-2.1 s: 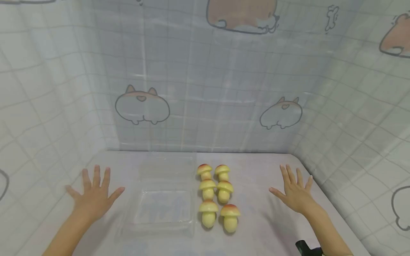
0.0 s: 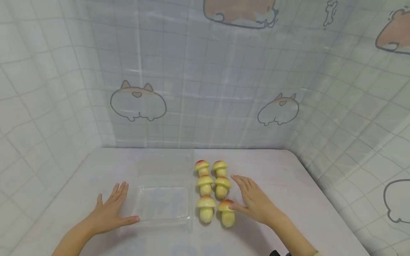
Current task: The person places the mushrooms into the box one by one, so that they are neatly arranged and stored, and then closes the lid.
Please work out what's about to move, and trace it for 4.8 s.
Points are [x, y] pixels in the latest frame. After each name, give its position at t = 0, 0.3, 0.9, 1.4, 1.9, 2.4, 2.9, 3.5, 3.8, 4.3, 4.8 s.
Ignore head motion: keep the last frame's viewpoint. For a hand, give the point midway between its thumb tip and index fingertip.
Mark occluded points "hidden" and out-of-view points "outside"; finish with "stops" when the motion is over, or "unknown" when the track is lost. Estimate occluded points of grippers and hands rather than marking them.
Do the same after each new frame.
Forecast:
yellow toy mushroom with red-tipped cap: [227, 213] [227, 213] [227, 216] [228, 212] [218, 198] [206, 184] [195, 178] [178, 179] [171, 180] [158, 183] [146, 185]
right hand: [226, 192] [221, 209] [218, 221] [219, 215] [210, 200] [196, 187] [184, 181] [168, 184] [161, 184] [146, 188] [136, 190]

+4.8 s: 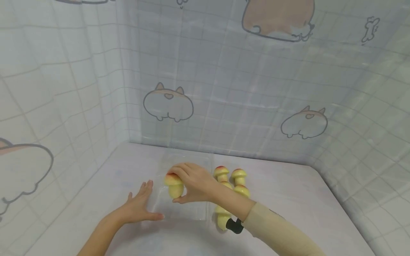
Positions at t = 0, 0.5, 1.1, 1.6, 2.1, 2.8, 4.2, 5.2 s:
yellow toy mushroom with red-tipped cap: [174, 185] [169, 181] [165, 180] [163, 188] [164, 190] [166, 189] [167, 182] [167, 182]
right hand: [165, 188] [160, 185] [157, 185] [156, 191] [158, 195] [156, 191] [188, 180] [215, 200]

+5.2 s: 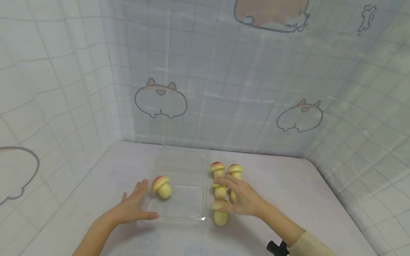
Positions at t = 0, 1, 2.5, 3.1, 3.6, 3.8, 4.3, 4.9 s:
yellow toy mushroom with red-tipped cap: [220, 213] [220, 213] [197, 187] [178, 190] [162, 197] [161, 200] [155, 208] [156, 209]
right hand: [211, 199] [212, 219] [189, 190] [170, 194] [154, 202] [152, 205] [144, 213] [146, 213]

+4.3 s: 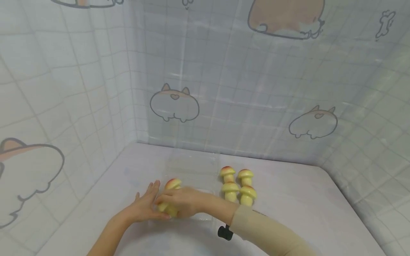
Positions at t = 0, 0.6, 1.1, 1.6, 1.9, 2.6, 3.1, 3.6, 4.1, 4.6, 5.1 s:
yellow toy mushroom with red-tipped cap: [247, 196] [247, 196] [247, 196] [247, 196] [247, 196] [247, 196] [249, 195] [249, 197] [249, 197] [248, 196] [241, 180]
right hand: [157, 213] [159, 212] [168, 205] [185, 197] [201, 196] [227, 195] [237, 196] [239, 199] [241, 200] [241, 198] [234, 183]

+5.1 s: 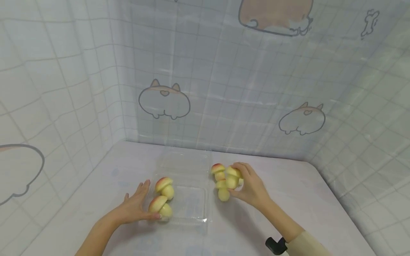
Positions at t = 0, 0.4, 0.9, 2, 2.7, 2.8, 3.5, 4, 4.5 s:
yellow toy mushroom with red-tipped cap: [233, 177] [209, 178] [189, 182] [183, 191] stops
right hand: [225, 180] [199, 181] [181, 185] [176, 195] [176, 192] [176, 191] [193, 186] [216, 182] [228, 184]

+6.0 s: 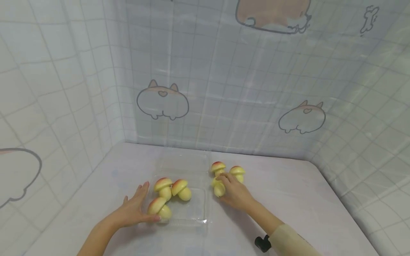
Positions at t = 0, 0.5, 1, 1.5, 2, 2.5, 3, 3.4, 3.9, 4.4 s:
yellow toy mushroom with red-tipped cap: [219, 186] [222, 189] [228, 190] [232, 186] [239, 171] [230, 167] [205, 176] [185, 189] [180, 196] [176, 208]
right hand: [213, 191] [217, 190] [224, 192] [228, 188] [234, 174] [225, 171] [199, 181] [180, 193] [173, 201] [167, 212]

